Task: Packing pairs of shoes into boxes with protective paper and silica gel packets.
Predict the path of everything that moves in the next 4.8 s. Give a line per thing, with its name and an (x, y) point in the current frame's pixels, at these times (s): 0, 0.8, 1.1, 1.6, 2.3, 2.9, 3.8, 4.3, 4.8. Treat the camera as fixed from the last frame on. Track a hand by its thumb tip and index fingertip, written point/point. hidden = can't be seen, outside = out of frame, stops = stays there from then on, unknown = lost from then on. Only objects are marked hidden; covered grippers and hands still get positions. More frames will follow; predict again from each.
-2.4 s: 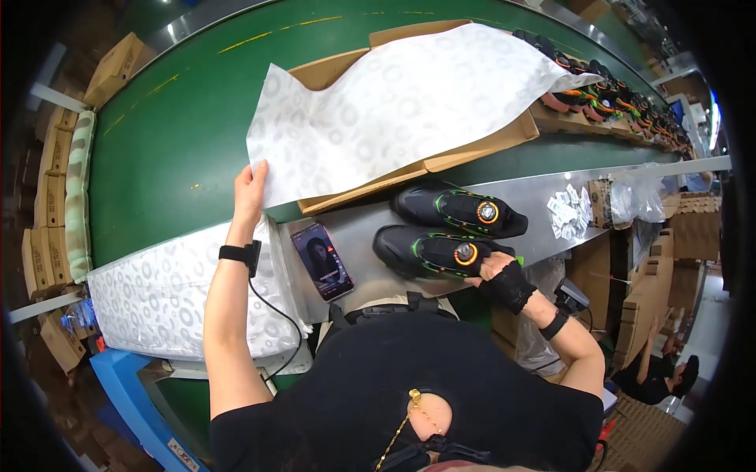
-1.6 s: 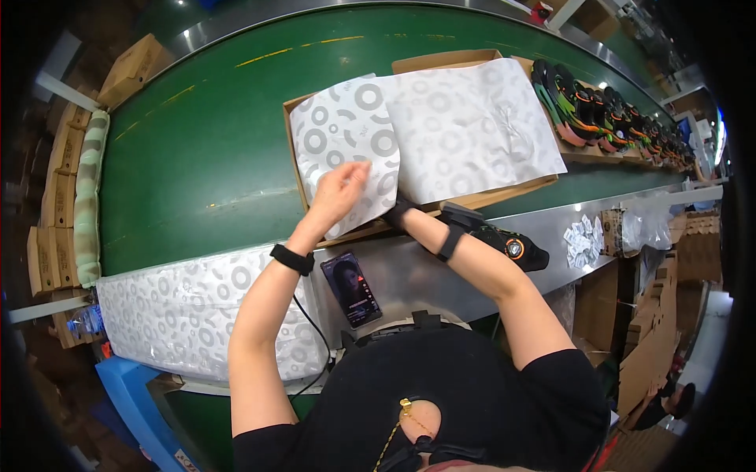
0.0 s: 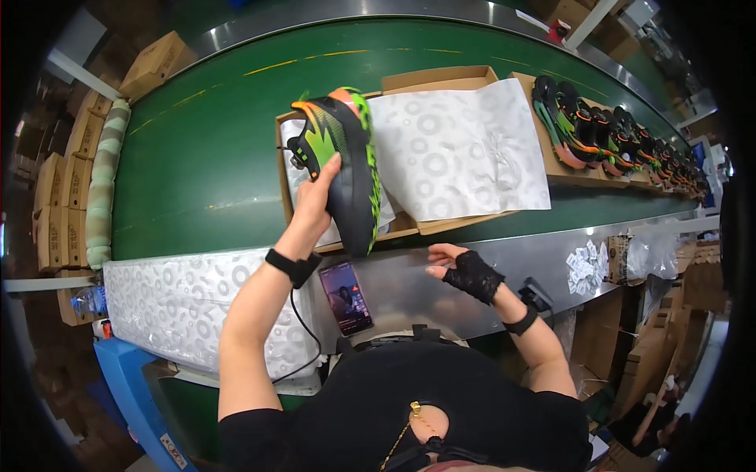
brown cardboard shoe box: (396, 159) (356, 165) (356, 161) (214, 236) (241, 451) (241, 451) hidden hidden hidden
brown cardboard shoe box: (553, 153) (553, 153) (553, 153) (553, 153) (553, 153) (553, 153) (547, 186) (528, 210) (528, 210)
black and green sneaker: (559, 124) (559, 124) (559, 124) (559, 124) (555, 123) (478, 310) (469, 304) stops
black and green sneaker: (585, 126) (585, 126) (585, 126) (585, 126) (588, 133) (471, 265) (464, 264) stops
left hand: (338, 163)/(344, 164) (299, 194)/(303, 197) (307, 178)/(323, 180) (219, 272)/(197, 254) (295, 334)/(294, 321) (501, 236)/(488, 231) (482, 235)/(463, 227) (365, 275)/(361, 267) (247, 319)/(241, 321)
right hand: (432, 272)/(432, 250) (430, 211)/(406, 197) (428, 203)/(401, 186) (452, 206)/(448, 179) (567, 138)/(573, 129) (517, 303)/(513, 291) (605, 208)/(602, 199) (559, 269)/(564, 267) (574, 263)/(575, 262)

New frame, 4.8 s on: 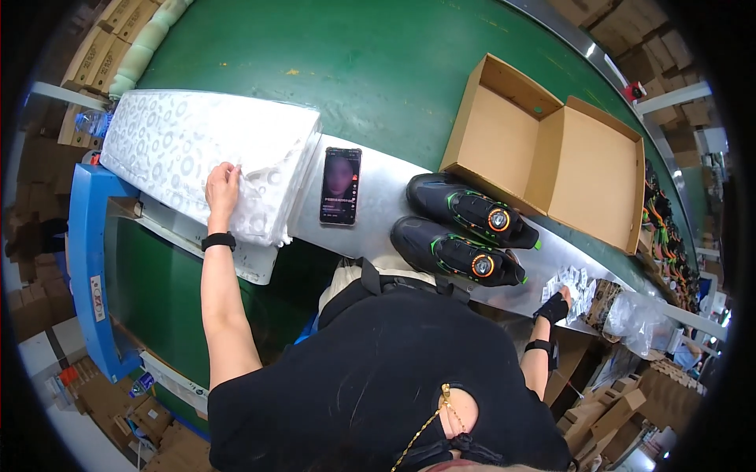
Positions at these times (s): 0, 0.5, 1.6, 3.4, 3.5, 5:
black and green sneaker: (458, 253) (458, 253) (458, 253) (463, 170) (463, 169) hidden
black and green sneaker: (472, 212) (472, 212) (472, 212) (472, 212) (472, 212) (479, 104)
patterned white wrapping paper: (213, 159) (341, 63) (573, 159) (549, 130) (551, 132) (550, 140)
white silica gel packet: (565, 289) (533, 141) hidden hidden hidden hidden
left hand: (239, 170)/(231, 171) (245, 65)/(259, 71) (412, 86)/(386, 81) (491, 112)/(490, 109) (494, 114)/(493, 108) (474, 83)/(465, 102)
right hand: (563, 287)/(564, 288) (523, 193)/(556, 156) (653, 257)/(670, 284) (483, 130)/(481, 128) (493, 137)/(499, 133) (511, 226)/(514, 219)

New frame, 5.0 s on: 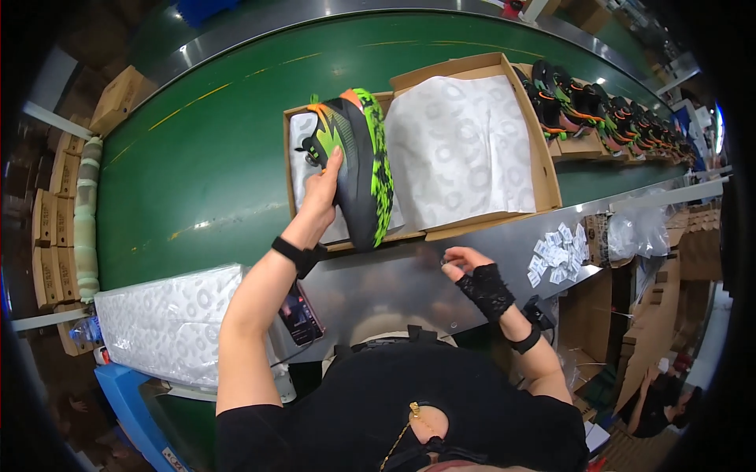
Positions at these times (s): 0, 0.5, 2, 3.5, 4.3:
brown cardboard shoe box: (408, 159) (363, 169) (215, 428) hidden hidden
black and green sneaker: (357, 165) (360, 144) hidden hidden hidden
brown cardboard shoe box: (569, 142) (569, 142) (569, 142) (436, 172) (432, 172)
black and green sneaker: (550, 100) (550, 100) (481, 107) (433, 306) (433, 306)
black and green sneaker: (576, 104) (576, 104) (504, 94) (418, 270) (418, 270)
left hand: (338, 152)/(347, 167) (299, 164)/(314, 168) (226, 434)/(235, 409) (453, 243)/(428, 207) (373, 262)/(350, 245)
right hand: (449, 267)/(451, 255) (438, 213)/(442, 189) (502, 126)/(506, 113) (491, 217)/(506, 176) (529, 252)/(534, 246)

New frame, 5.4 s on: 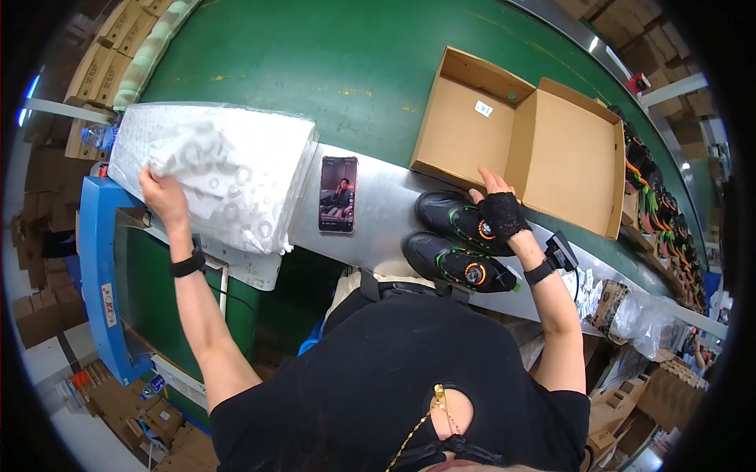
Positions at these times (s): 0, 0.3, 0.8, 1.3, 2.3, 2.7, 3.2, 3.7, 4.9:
black and green sneaker: (458, 263) (458, 263) (458, 263) (458, 263) (455, 264) (454, 263) (493, 119) (409, 149) hidden
black and green sneaker: (464, 221) (464, 221) (464, 221) (464, 221) (464, 221) (464, 221) (464, 221) (464, 221) (437, 233)
patterned white wrapping paper: (213, 171) (455, 112) (516, 111) (540, 129) (515, 130) (507, 126) (464, 114) (470, 97) (470, 94)
left hand: (159, 166)/(161, 162) (404, 24)/(392, 37) (470, 140)/(473, 101) (402, 87)/(367, 96) (370, 106)/(375, 109) (375, 109)/(380, 110) (349, 100)/(350, 95) (447, 112)/(441, 91) (436, 250)/(447, 203)
right hand: (474, 195)/(483, 169) (440, 169)/(459, 105) (638, 179)/(645, 173) (651, 232)/(653, 225) (511, 289)/(511, 280) (482, 292)/(491, 284) (509, 134)/(503, 152) (429, 138)/(438, 119) (460, 245)/(470, 209)

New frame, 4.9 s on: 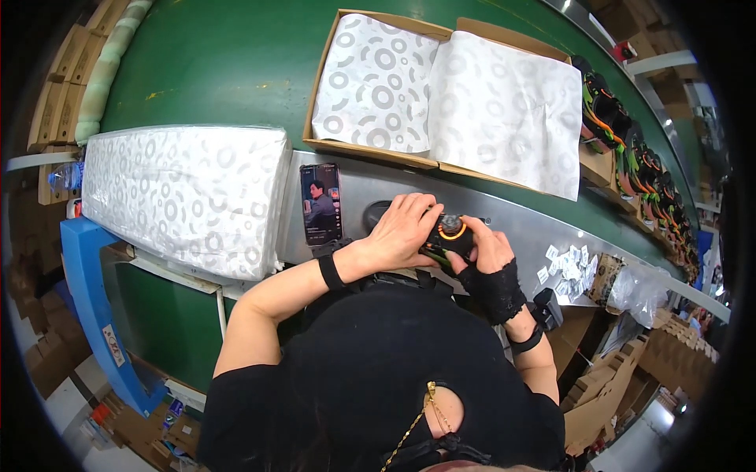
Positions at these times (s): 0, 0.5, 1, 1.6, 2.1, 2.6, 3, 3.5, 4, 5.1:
brown cardboard shoe box: (437, 100) (437, 100) (451, 92) (416, 86) (432, 72) (126, 259) (257, 441) (257, 441) hidden hidden
black and green sneaker: (431, 232) (383, 132) (413, 86) hidden hidden hidden hidden hidden hidden hidden
brown cardboard shoe box: (597, 165) (597, 165) (597, 165) (597, 165) (597, 165) (597, 165) (597, 165) (597, 165) (548, 105) (504, 123)
black and green sneaker: hidden (572, 89) (572, 89) (572, 89) (572, 89) (572, 89) (554, 91) (452, 265) (452, 257) (452, 257)
black and green sneaker: hidden (597, 100) (597, 100) (597, 100) (597, 100) (597, 100) (585, 97) (456, 222) (461, 215) (461, 215)
left hand: (433, 256)/(442, 208) (379, 163)/(365, 128) (416, 84)/(402, 88) (375, 98)/(361, 105) (318, 70)/(345, 76) (133, 312)/(139, 282) (213, 264)/(219, 252) (497, 205)/(483, 186) (504, 202)/(485, 180) (283, 153)/(283, 141)
right hand: (459, 251)/(468, 216) (510, 201)/(519, 186) (460, 166)/(461, 166) (479, 160)/(463, 130) (523, 120)/(532, 72) (565, 121)/(582, 107) (567, 127)/(576, 118) (503, 275)/(503, 260) (530, 150)/(544, 116) (539, 261)/(542, 259)

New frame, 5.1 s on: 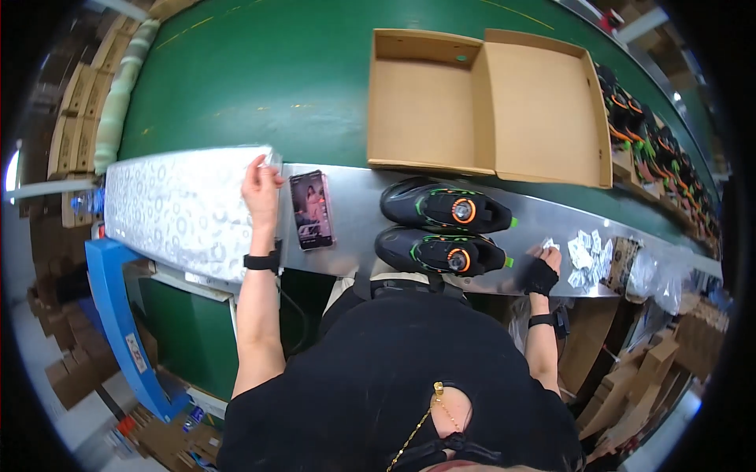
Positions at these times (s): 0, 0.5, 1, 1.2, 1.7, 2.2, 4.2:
patterned white wrapping paper: (189, 212) (186, 216) (187, 219) (182, 219) (334, 71) (484, 100) (448, 77)
white silica gel packet: (549, 245) (540, 132) (427, 80) (427, 80) hidden hidden hidden
white silica gel packet: hidden (525, 179) (504, 243) (504, 243) (504, 243) (504, 243) hidden
left hand: (267, 167)/(267, 156) (216, 218)/(208, 219) (173, 223)/(174, 226) (118, 213)/(127, 213) (498, 71)/(476, 28) (327, 112)/(303, 96) (371, 134)/(376, 105)
right hand: (547, 250)/(549, 248) (549, 173)/(553, 160) (537, 228)/(541, 230) (551, 216)/(555, 217) (523, 84)/(529, 74) (652, 170)/(659, 178) (519, 166)/(527, 161)

